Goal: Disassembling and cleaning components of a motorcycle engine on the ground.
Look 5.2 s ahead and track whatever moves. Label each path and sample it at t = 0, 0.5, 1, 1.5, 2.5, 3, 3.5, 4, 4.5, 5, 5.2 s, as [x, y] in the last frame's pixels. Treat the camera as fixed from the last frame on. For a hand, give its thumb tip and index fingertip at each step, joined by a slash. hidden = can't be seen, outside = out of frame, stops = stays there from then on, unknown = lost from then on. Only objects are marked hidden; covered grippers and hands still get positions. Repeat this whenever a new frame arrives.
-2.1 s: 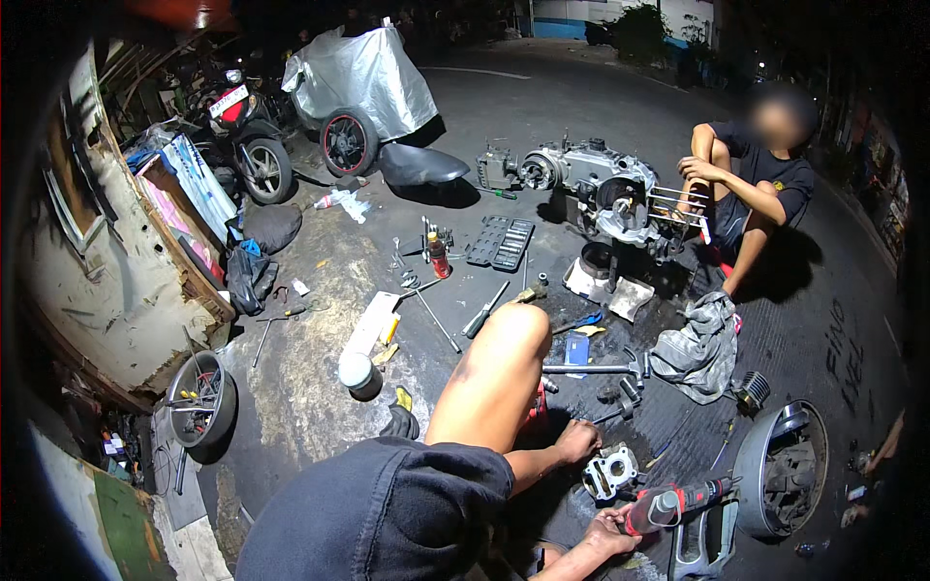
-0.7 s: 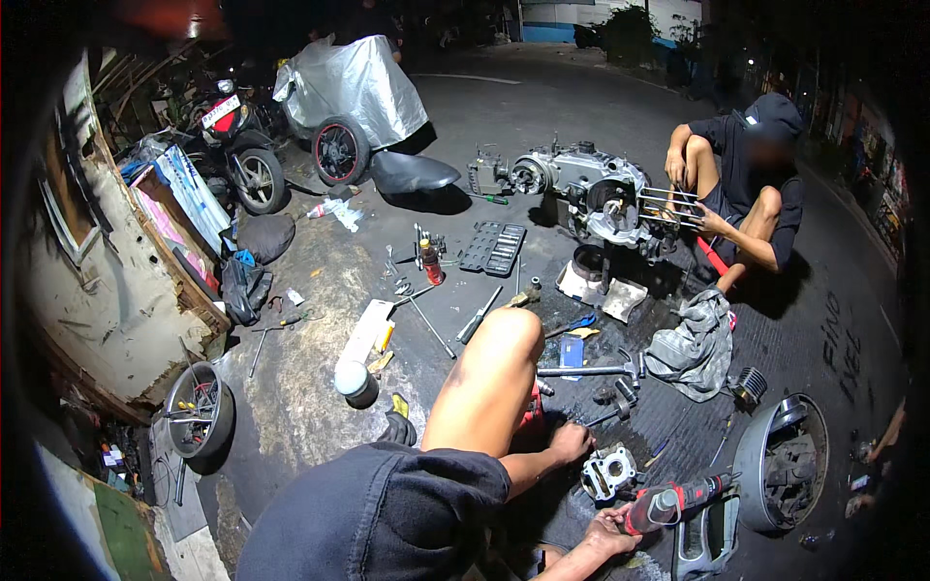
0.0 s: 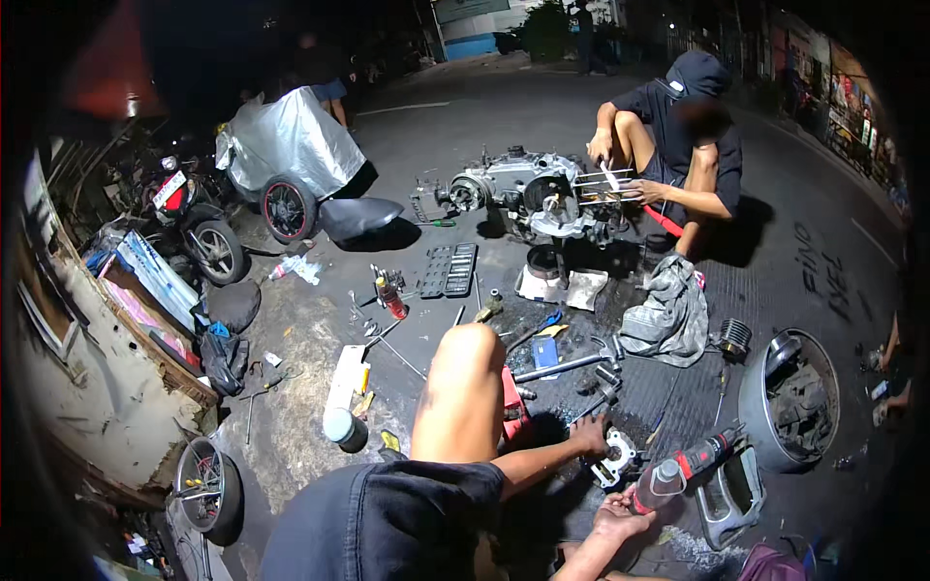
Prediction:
silver engine cylinder block: [615, 458] [615, 458] [615, 458] [615, 458] [615, 456] [611, 455] [613, 463] [619, 474] [610, 476] [605, 472] [602, 469]
clear plastic bottle with red label: [658, 487] [656, 486] [657, 486] [660, 489] [656, 486] [655, 484] [656, 489] [667, 486] [671, 501] [666, 497] [665, 493]
left hand: [610, 451]/[601, 412] [609, 453]/[599, 417] [587, 408]/[583, 415] [610, 425]/[591, 405] [615, 453]/[602, 421] [611, 455]/[600, 436] [608, 464]/[611, 439] [609, 492]/[622, 464] [604, 472]/[606, 448] [598, 467]/[602, 445] [594, 464]/[594, 443]
right hand: [656, 510]/[647, 488] [656, 509]/[647, 487] [652, 508]/[644, 486] [653, 510]/[645, 487] [654, 510]/[643, 488] [653, 511]/[643, 489] [656, 515]/[645, 491] [660, 514]/[651, 490] [664, 529]/[654, 502] stops

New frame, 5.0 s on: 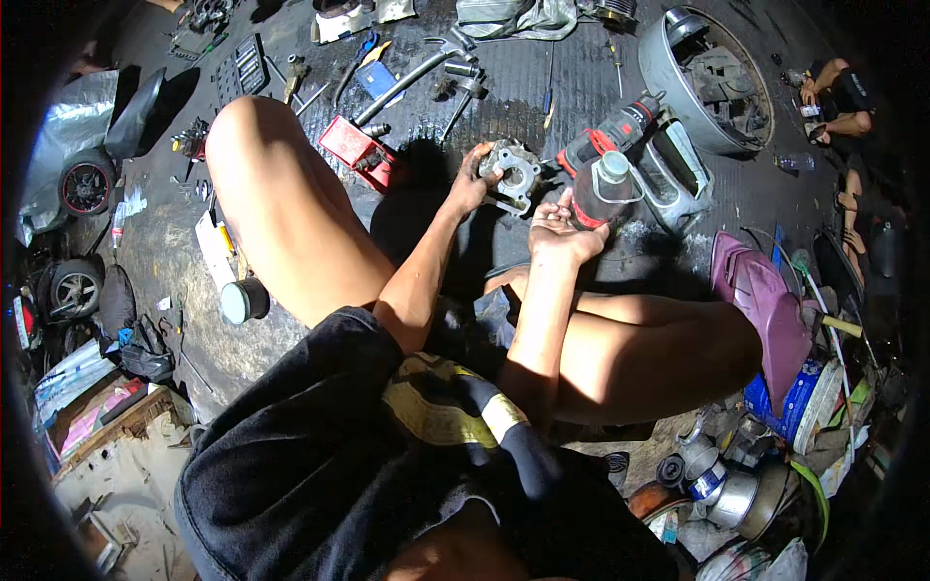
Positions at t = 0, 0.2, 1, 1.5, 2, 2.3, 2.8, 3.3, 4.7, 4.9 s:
clear plastic bottle with red label: [603, 190] [599, 186] [648, 179] stops
gray cloth rag: [517, 17] [517, 17] [517, 17] [517, 17] outside outside [510, 55] [479, 50] [506, 58] [512, 54]
left hand: [501, 171]/[492, 145] [495, 170]/[483, 147] [448, 93]/[436, 86] [510, 58]/[494, 36] [478, 21]/[478, 28] [477, 88]/[473, 115] [504, 194]/[497, 152] [499, 166]/[500, 154] [520, 167]/[502, 125] [513, 143]/[485, 113]
right hand: [610, 222]/[584, 193] [607, 220]/[581, 193] [638, 204]/[631, 178] [622, 219]/[623, 208] [608, 198]/[603, 179] [592, 196]/[594, 185] [588, 189]/[589, 176] [590, 197]/[591, 176] [584, 192]/[575, 170] [594, 189]/[584, 166]

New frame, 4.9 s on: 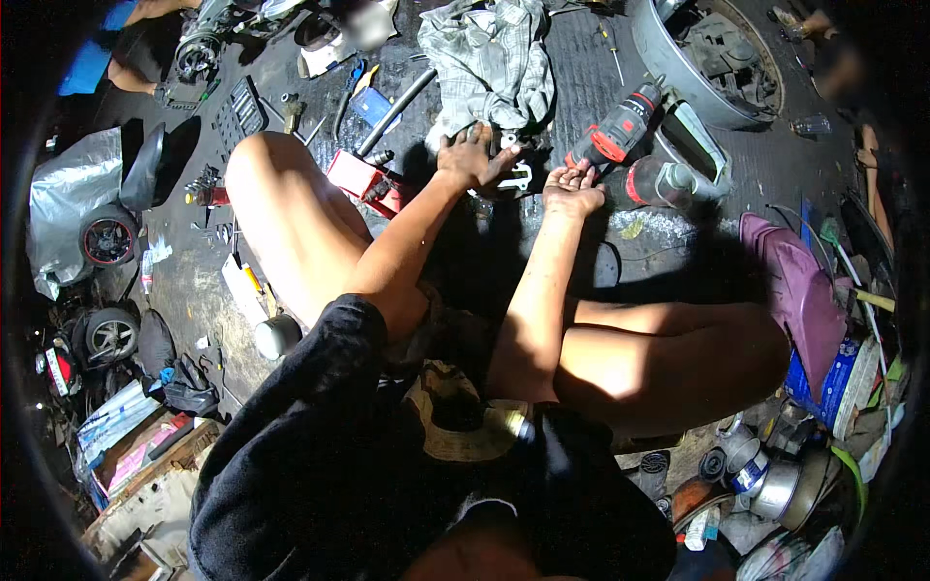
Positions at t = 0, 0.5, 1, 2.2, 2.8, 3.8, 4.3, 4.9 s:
gray cloth rag: [487, 68] [478, 66] [483, 66] [494, 61] [494, 60] [481, 55] [485, 70] [470, 80]
left hand: [515, 153]/[482, 125] [493, 164]/[468, 136] [500, 195]/[493, 174] [486, 157]/[473, 150] [485, 155]/[470, 136] [508, 169]/[484, 135] [499, 206]/[513, 171] [508, 203]/[520, 167]
right hand: [605, 187]/[591, 166] [602, 184]/[587, 165] [594, 175]/[574, 163] [574, 169]/[565, 157] [576, 167]/[563, 154] [580, 172]/[564, 160] [580, 169]/[564, 157] [587, 166]/[573, 160]

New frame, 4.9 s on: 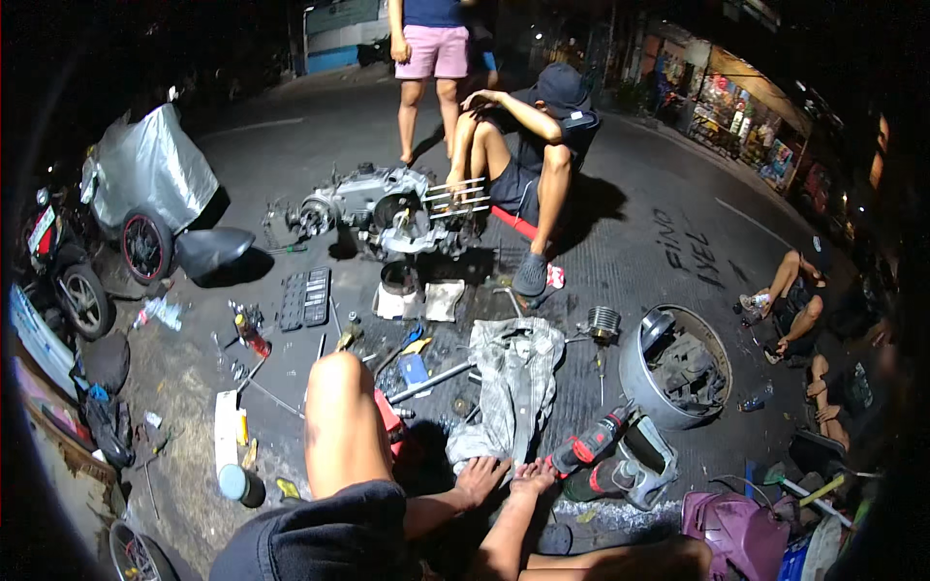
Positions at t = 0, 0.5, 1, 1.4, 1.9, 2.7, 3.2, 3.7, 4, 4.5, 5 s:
left hand: [497, 485]/[516, 460] [496, 486]/[511, 460] [502, 480]/[498, 436] [498, 469]/[496, 461] [499, 463]/[503, 448] [508, 463]/[515, 441] [515, 471]/[526, 436] [529, 468]/[537, 438] [529, 480]/[537, 452] [520, 489]/[527, 457] [516, 481]/[528, 450]
right hand: [566, 468]/[556, 463] [555, 463]/[545, 459] [557, 467]/[548, 459] [549, 463]/[540, 456] [542, 461]/[534, 453] [541, 475]/[536, 468] [545, 460]/[538, 452] [590, 433]/[579, 426] [583, 429]/[569, 423] [558, 462]/[540, 458] [579, 414]/[577, 407]

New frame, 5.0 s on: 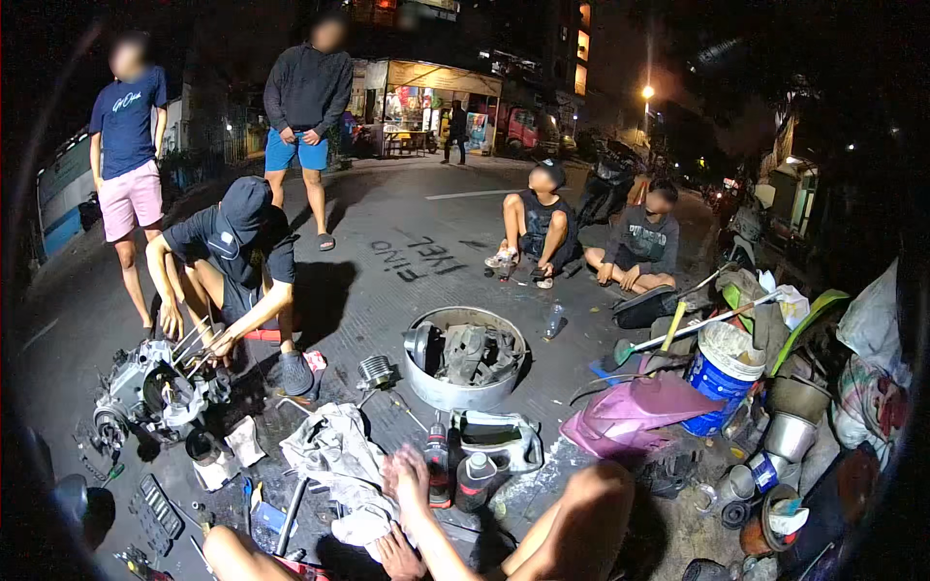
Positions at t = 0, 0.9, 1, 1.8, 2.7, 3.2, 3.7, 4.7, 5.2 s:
gray cloth rag: [343, 468] [349, 466] [346, 466] [354, 465] [354, 468] [346, 464] [326, 450] [357, 455] [348, 461]
left hand: [422, 534]/[405, 507] [399, 547]/[391, 526] [397, 546]/[391, 525] [390, 541]/[395, 523] [393, 540]/[393, 524] [373, 520]/[374, 512] [353, 492]/[359, 504] [310, 491]/[320, 492] [358, 516]/[347, 518]
right hand: [402, 457]/[399, 453] [407, 460]/[401, 463] [406, 457]/[400, 460] [417, 453]/[410, 453] [541, 291]/[527, 285] [418, 381]/[406, 380] [356, 454]/[351, 446] [345, 500]/[344, 507] [386, 540]/[383, 529]

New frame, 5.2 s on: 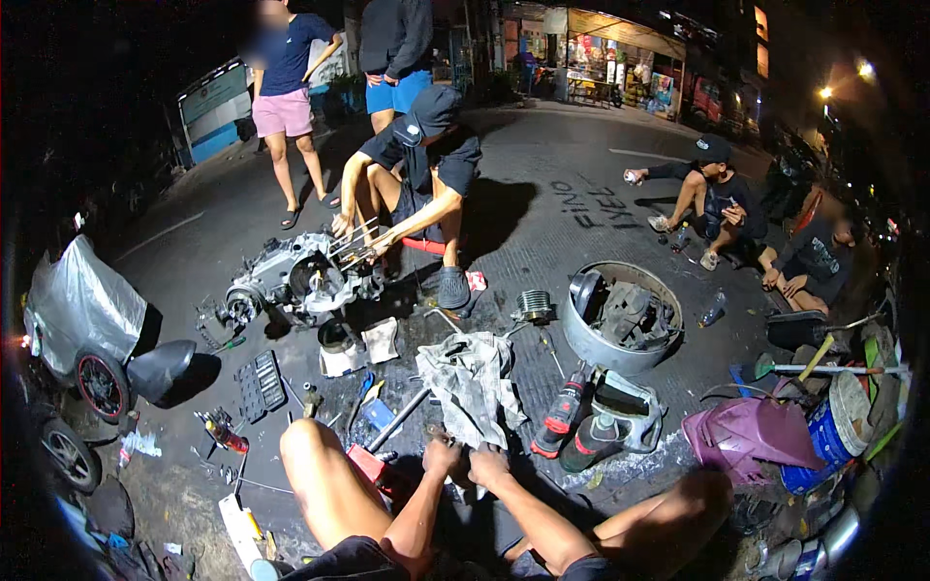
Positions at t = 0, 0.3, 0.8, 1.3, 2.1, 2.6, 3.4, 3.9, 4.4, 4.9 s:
left hand: [459, 441]/[448, 440] [458, 461]/[447, 454] [457, 465]/[447, 458] [463, 443]/[454, 438] [468, 449]/[441, 440] [499, 381]/[490, 365] [447, 426]/[441, 418] [470, 454]/[447, 439] [472, 458]/[453, 449] [470, 457]/[448, 455]
right hand: [475, 472]/[477, 460] [472, 476]/[473, 466] [476, 473]/[483, 464] [480, 477]/[486, 464] [482, 479]/[491, 451] [500, 481]/[508, 455] [479, 473]/[479, 443] [485, 478]/[486, 455] stops

